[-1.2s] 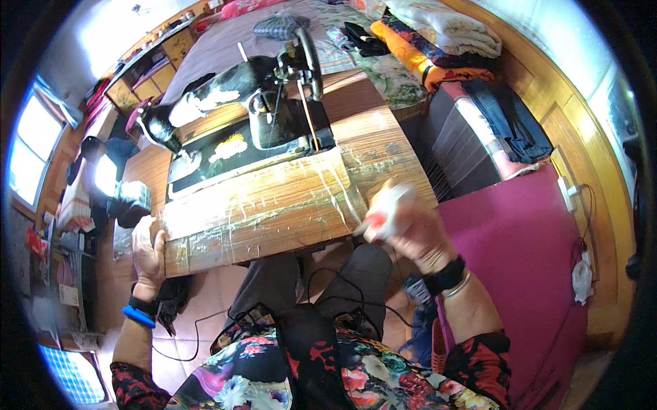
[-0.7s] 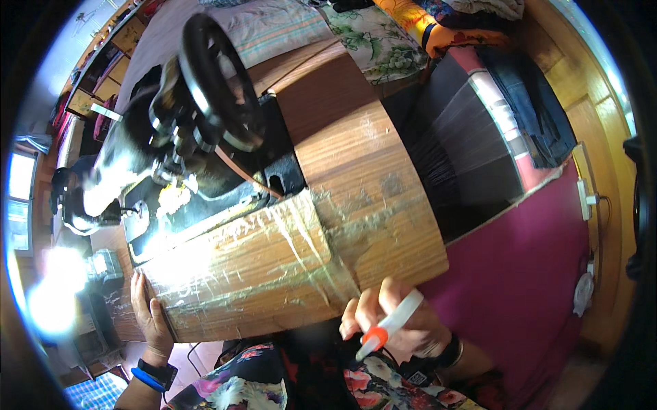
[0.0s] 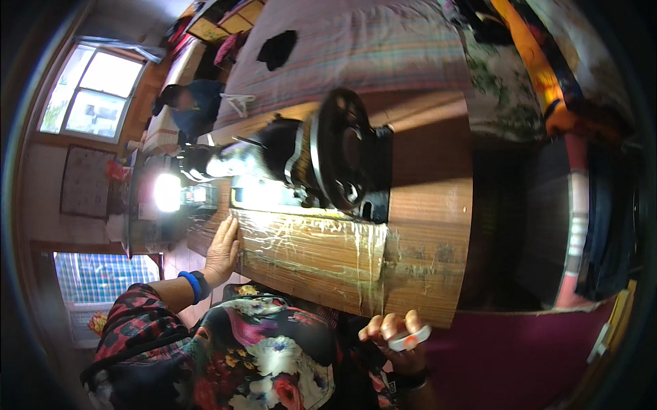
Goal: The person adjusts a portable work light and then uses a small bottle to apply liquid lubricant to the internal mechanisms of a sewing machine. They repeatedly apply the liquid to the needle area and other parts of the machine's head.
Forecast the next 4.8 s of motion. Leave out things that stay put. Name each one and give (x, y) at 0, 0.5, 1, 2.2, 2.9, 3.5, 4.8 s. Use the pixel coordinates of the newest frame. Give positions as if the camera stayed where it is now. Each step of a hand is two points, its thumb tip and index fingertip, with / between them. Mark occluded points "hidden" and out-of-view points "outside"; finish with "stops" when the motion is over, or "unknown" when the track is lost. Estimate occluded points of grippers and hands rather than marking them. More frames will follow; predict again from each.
small white oil bottle with red cap: (410, 339) (451, 280) (468, 268) (444, 282) stops
portable black work light: (181, 194) (181, 194) (181, 194) (208, 86) (418, 76) (415, 84) (404, 74)
left hand: (234, 243)/(234, 221) (244, 251)/(243, 234) (195, 228)/(172, 219) (190, 103)/(211, 67) (403, 88)/(460, 71) (403, 78)/(451, 58) (293, 135)/(318, 127)
right hand: (415, 341)/(412, 337) (460, 286)/(454, 265) (476, 260)/(466, 246) (449, 276)/(447, 268) (441, 279)/(437, 268) (446, 275)/(445, 269) (444, 274)/(441, 269)

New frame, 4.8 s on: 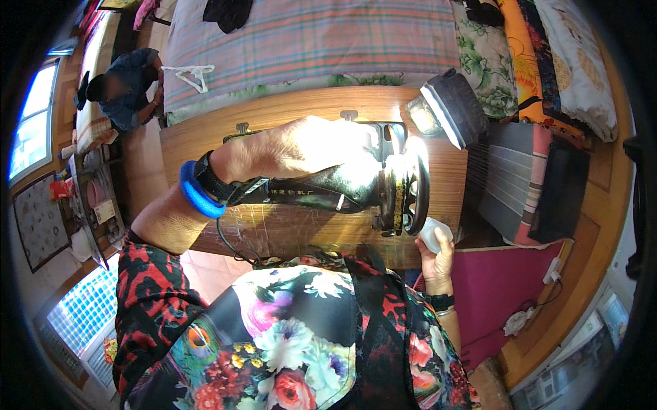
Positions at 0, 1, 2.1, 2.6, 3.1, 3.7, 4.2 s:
small white oil bottle with red cap: (435, 234) (469, 151) (344, 130) (306, 123) (274, 151) (266, 160) (277, 178)
portable black work light: (448, 109) (448, 109) (448, 109) (448, 109) (446, 113) (321, 99) (301, 123)
left hand: (347, 166)/(363, 150) (319, 198)/(322, 180) (328, 140)/(337, 122) (289, 139)/(293, 121) (271, 168)/(255, 160) (267, 172)/(256, 161) (277, 181)/(260, 170)
right hand: (439, 230)/(434, 223) (471, 144)/(482, 146) (393, 165)/(397, 144) (427, 178)/(431, 161) (457, 130)/(475, 85) (351, 109)/(306, 71) (329, 128)/(272, 105)

